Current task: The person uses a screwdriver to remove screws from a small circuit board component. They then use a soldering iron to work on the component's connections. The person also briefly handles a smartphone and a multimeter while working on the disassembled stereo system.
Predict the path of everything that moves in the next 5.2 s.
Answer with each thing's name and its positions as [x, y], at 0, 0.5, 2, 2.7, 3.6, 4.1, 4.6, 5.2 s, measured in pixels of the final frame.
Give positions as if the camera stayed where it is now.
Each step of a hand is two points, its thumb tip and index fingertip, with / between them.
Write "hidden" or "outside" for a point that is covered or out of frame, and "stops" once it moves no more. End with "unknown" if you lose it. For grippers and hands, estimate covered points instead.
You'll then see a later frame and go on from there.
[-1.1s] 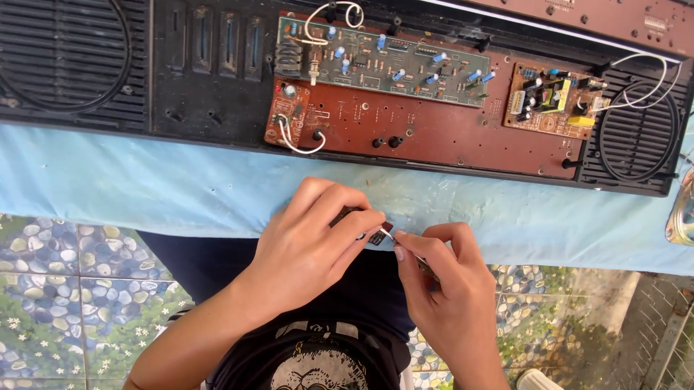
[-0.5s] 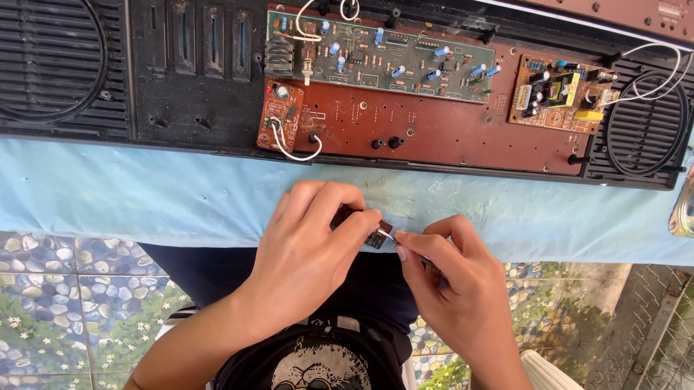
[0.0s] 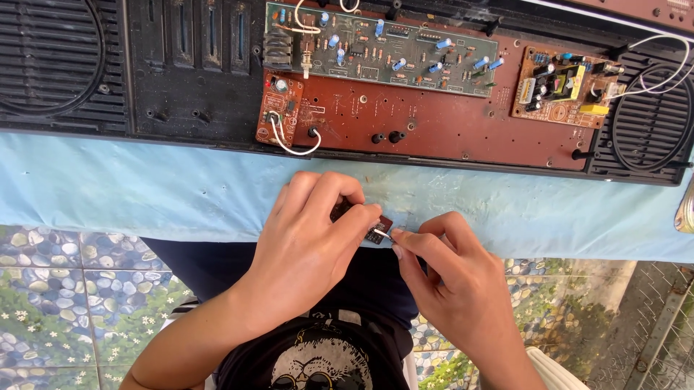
small brown circuit board: [362, 220] [365, 225] outside [361, 306] hidden outside outside hidden
thin metal screwdriver tool: [407, 246] [411, 240] [540, 315] [471, 299] outside [454, 50] [417, 76] [403, 91]
left hand: [365, 214]/[370, 216] [374, 216]/[373, 213] outside [357, 325]/[359, 314] unknown
right hand: [405, 248]/[396, 239] [409, 240]/[407, 240] [564, 318]/[560, 299] [444, 300]/[433, 264] outside [459, 75]/[475, 32] [439, 91]/[448, 69] [420, 106]/[422, 76]

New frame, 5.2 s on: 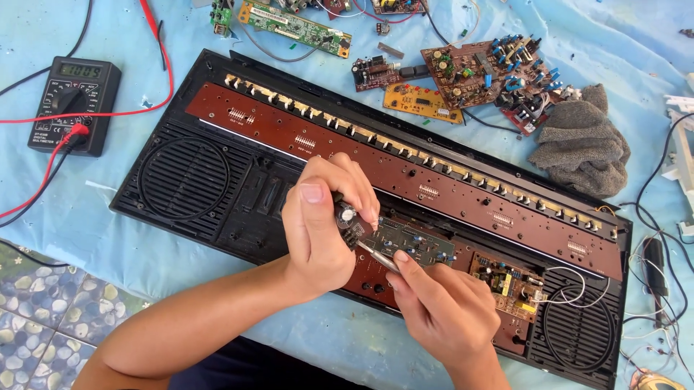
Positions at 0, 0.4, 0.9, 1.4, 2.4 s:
thin metal screwdriver tool: [388, 262] [388, 261] [383, 257] [379, 257] [368, 256]
left hand: [315, 185]/[358, 206] [320, 179]/[359, 201] [319, 173]/[359, 198] [309, 193]/[351, 200] [336, 180]/[345, 192]
right hand: [396, 273]/[399, 257] [397, 272]/[399, 257] [391, 272]/[390, 250] [388, 265]/[386, 247] [376, 272]/[387, 252]

